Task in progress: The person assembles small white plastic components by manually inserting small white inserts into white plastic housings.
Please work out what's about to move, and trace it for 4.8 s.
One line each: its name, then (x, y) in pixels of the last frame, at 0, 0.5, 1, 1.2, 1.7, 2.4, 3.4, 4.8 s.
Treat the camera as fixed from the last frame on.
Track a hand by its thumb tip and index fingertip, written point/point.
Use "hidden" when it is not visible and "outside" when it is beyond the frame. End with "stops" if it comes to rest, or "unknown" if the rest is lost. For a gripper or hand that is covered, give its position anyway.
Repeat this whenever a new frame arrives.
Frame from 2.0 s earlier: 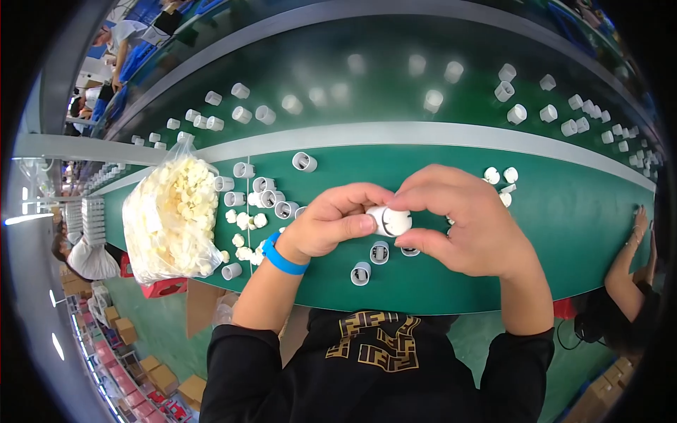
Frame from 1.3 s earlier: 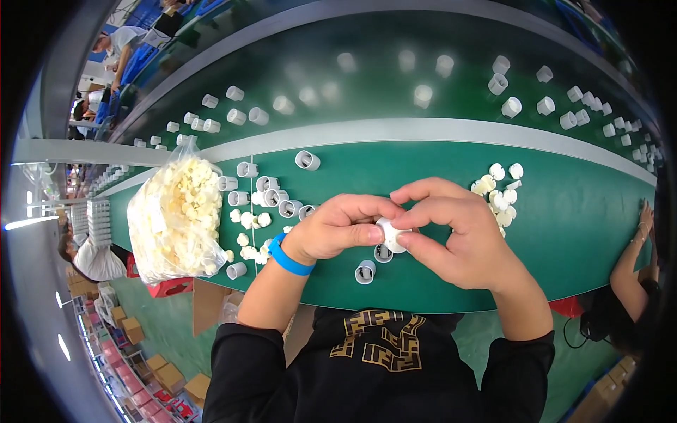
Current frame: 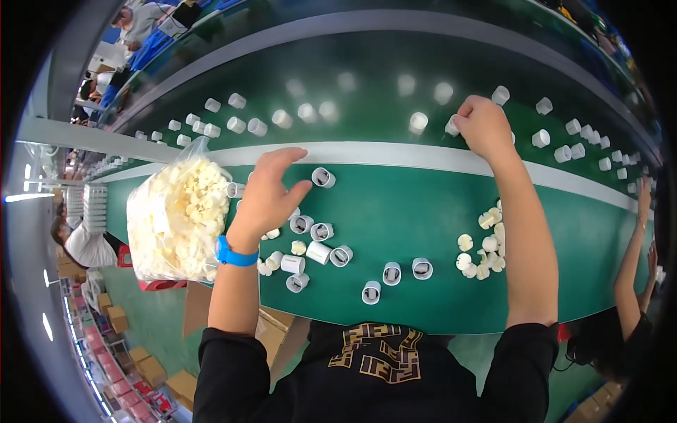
white plastic housing: (454, 125) (436, 126) (412, 128) (400, 129) (400, 129) (400, 129) (400, 129) hidden
white plastic housing: hidden hidden hidden (413, 138) (379, 211) (388, 228) (415, 248) (415, 124)
small white round insert: hidden (513, 203) (505, 194) (449, 193) (447, 203) (460, 211) (432, 260) hidden
left hand: (305, 183)/(304, 154) (465, 117)/(477, 98) (481, 119)/(485, 104) (440, 146)/(435, 126) (381, 232)/(383, 185) (392, 250)/(396, 214) (421, 271)/(427, 236) (443, 119)/(449, 97)
right hand: (457, 119)/(461, 118) (505, 203)/(503, 190) (506, 205)/(505, 193) (465, 202)/(462, 194) (452, 213)/(448, 191) (467, 224)/(459, 200) (431, 279)/(437, 249) (544, 208)/(545, 198)

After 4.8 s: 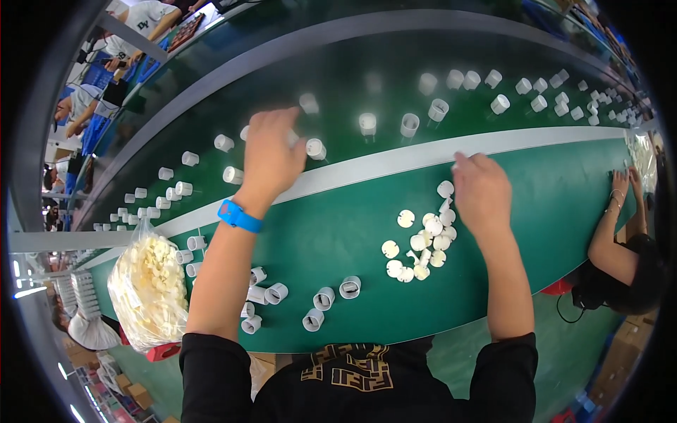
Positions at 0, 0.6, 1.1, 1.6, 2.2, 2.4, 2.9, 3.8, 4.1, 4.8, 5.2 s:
white plastic housing: hidden hidden (340, 170) (275, 274) (303, 327) (307, 354) (307, 363) (362, 330) (343, 196) (306, 180) (277, 169)
small white round insert: hidden (467, 176) (472, 187) (468, 188) (457, 216) (345, 313) (346, 313) (371, 294) (348, 185) hidden hidden
white plastic housing: hidden hidden hidden (362, 177) (362, 177) (362, 177) (362, 177) (362, 177) (362, 177) (358, 135) (288, 374)
small white round insert: hidden hidden hidden hidden hidden hidden hidden hidden hidden (452, 181) (383, 250)
left hand: (306, 140)/(303, 117) (394, 130)/(398, 108) (337, 181)/(336, 144) (293, 257)/(300, 213) (323, 295)/(330, 250) (329, 313)/(341, 278) (335, 315)/(350, 286) (357, 305)/(376, 272) (354, 202)/(353, 179) (354, 135)/(353, 110) (355, 247)/(337, 219)
right hand: (453, 181)/(453, 170) (478, 196)/(470, 164) (481, 194)/(474, 174) (474, 203)/(468, 184) (454, 235)/(455, 213) (362, 323)/(345, 307) (358, 331)/(341, 317) (373, 289)/(373, 284) (440, 195)/(441, 180) (457, 188)/(460, 177) (393, 264)/(391, 232)

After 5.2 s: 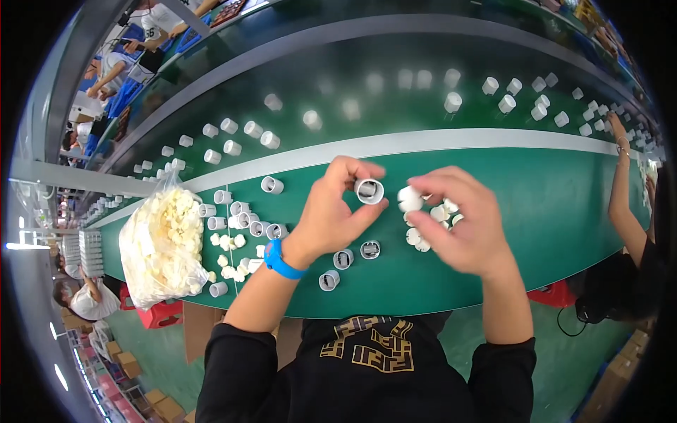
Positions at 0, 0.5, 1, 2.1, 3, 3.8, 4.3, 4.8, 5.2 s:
white plastic housing: (369, 191) (352, 240) (343, 253) hidden hidden hidden hidden hidden hidden
small white round insert: (409, 198) (380, 217) (383, 224) hidden hidden hidden hidden hidden hidden
white plastic housing: hidden hidden hidden hidden (311, 201) (318, 216) (347, 234) (341, 245) (360, 246)
small white round insert: hidden hidden hidden hidden (405, 187) (406, 195) (349, 238) (346, 247) (365, 247)
left hand: (382, 203)/(371, 174) (382, 229)/(382, 200) (380, 226)/(377, 206) (272, 190)/(264, 166) (319, 218)/(310, 184) (326, 231)/(317, 199) (363, 245)/(340, 218) (359, 242)/(335, 231) (367, 238)/(351, 230)
right hand: (416, 212)/(417, 182) (379, 235)/(386, 206) (386, 240)/(387, 216) (383, 95)/(386, 87) (409, 190)/(412, 181) (403, 203)/(413, 193) (357, 256)/(351, 220) (349, 263)/(342, 232) (365, 241)/(364, 229)

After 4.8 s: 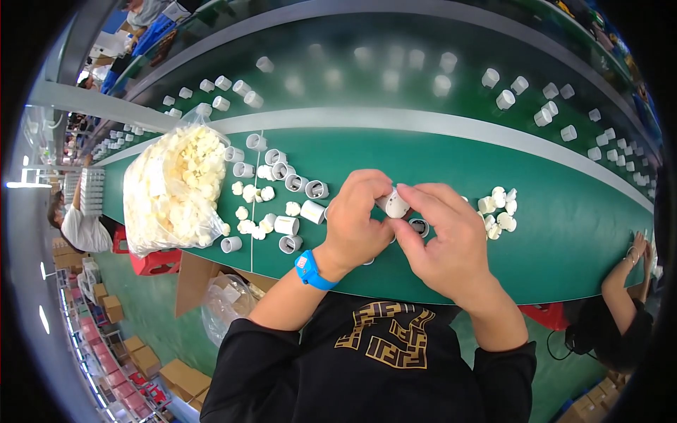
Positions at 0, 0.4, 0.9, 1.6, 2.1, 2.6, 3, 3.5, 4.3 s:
white plastic housing: (394, 203) (408, 207) (458, 95) hidden hidden hidden hidden hidden hidden
small white round insert: (398, 205) (413, 209) hidden hidden hidden hidden hidden hidden hidden
white plastic housing: (419, 227) (419, 227) (419, 227) (407, 201) (410, 198) (423, 208) (427, 213) (433, 210) hidden
small white round insert: hidden hidden hidden (463, 209) (470, 178) (430, 211) (426, 216) (437, 212) hidden
left hand: (403, 204)/(390, 188) (411, 202)/(405, 190) (413, 187)/(409, 138) (409, 216)/(411, 188) (412, 214)/(410, 179) (419, 225)/(422, 191) (412, 221)/(423, 197) (426, 217)/(434, 192) (392, 239)/(411, 215)
right hand: (402, 221)/(403, 189) (416, 203)/(415, 191) (461, 94)/(464, 94) (469, 204)/(468, 196) (476, 189)/(473, 175) (429, 228)/(435, 199) (430, 233)/(436, 208) (440, 205)/(445, 202) (467, 245)/(468, 227)

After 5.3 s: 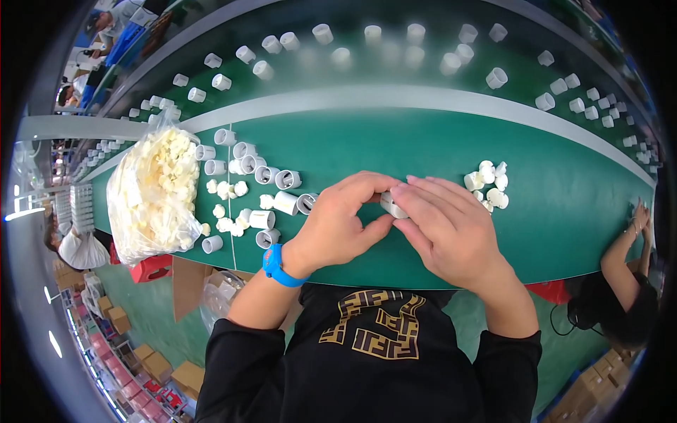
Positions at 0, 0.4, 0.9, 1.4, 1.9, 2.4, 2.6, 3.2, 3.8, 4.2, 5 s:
white plastic housing: (392, 203) (392, 207) (393, 208) (394, 210) (432, 142) hidden hidden hidden hidden hidden hidden
small white round insert: (399, 206) (398, 212) (396, 213) (400, 213) (432, 145) hidden hidden hidden hidden hidden hidden
white plastic housing: hidden hidden hidden hidden (462, 72) (462, 72) (460, 73) (417, 123) (435, 176) (432, 193) (451, 169)
small white round insert: hidden hidden hidden hidden hidden (487, 172) (513, 148) (506, 157) (442, 194) (422, 198) (439, 175)
left hand: (388, 219)/(397, 186) (387, 220)/(393, 170) (384, 227)/(392, 174) (386, 223)/(399, 179) (418, 151)/(435, 126) (424, 74)/(433, 51) (440, 79)/(448, 58) (385, 145)/(392, 113) (410, 196)/(422, 158) (407, 210)/(426, 173) (429, 181)/(440, 156)
right hand: (402, 221)/(398, 194) (400, 228)/(396, 190) (397, 225)/(400, 202) (403, 211)/(408, 206) (463, 162)/(467, 148) (492, 174)/(493, 165) (511, 160)/(515, 155) (515, 165)/(517, 147) (448, 205)/(459, 170) (429, 214)/(428, 183) (447, 169)/(453, 164)

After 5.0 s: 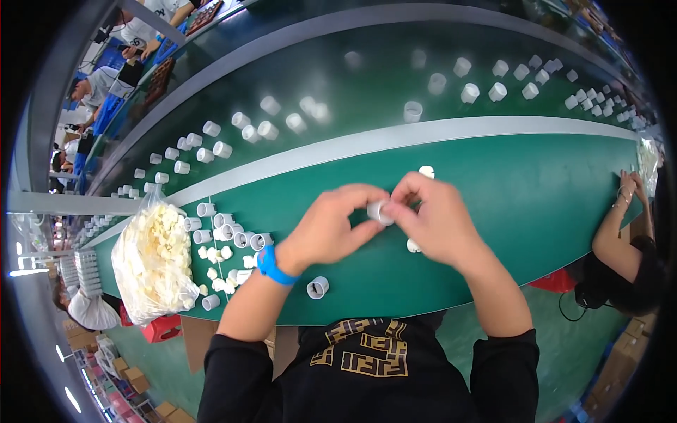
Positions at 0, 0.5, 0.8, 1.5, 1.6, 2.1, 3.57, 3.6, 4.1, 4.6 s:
white plastic housing: (413, 111) (413, 111) (405, 107) (349, 201) (354, 216) (350, 235) hidden hidden hidden hidden
small white round insert: (426, 171) (427, 174) (435, 162) (399, 196) (377, 216) (369, 236) hidden hidden hidden hidden
small white round insert: hidden hidden hidden hidden hidden hidden (410, 193) (409, 190) (413, 187) (416, 178)
left hand: (377, 221)/(384, 194) (360, 109)/(362, 81) (401, 123)/(404, 101) (356, 215)/(362, 181) (358, 227)/(369, 193) (357, 249)/(372, 209) (353, 109)/(351, 88) (351, 108)/(349, 86) (367, 102)/(371, 80) (303, 196)/(288, 168)
right hand: (393, 206)/(400, 199) (433, 177)/(431, 169) (441, 173)/(441, 167) (410, 207)/(402, 178) (389, 230)/(375, 204) (377, 252)/(364, 228) (419, 188)/(422, 181) (419, 190)/(422, 185) (425, 192)/(412, 176) (420, 186)/(422, 173)

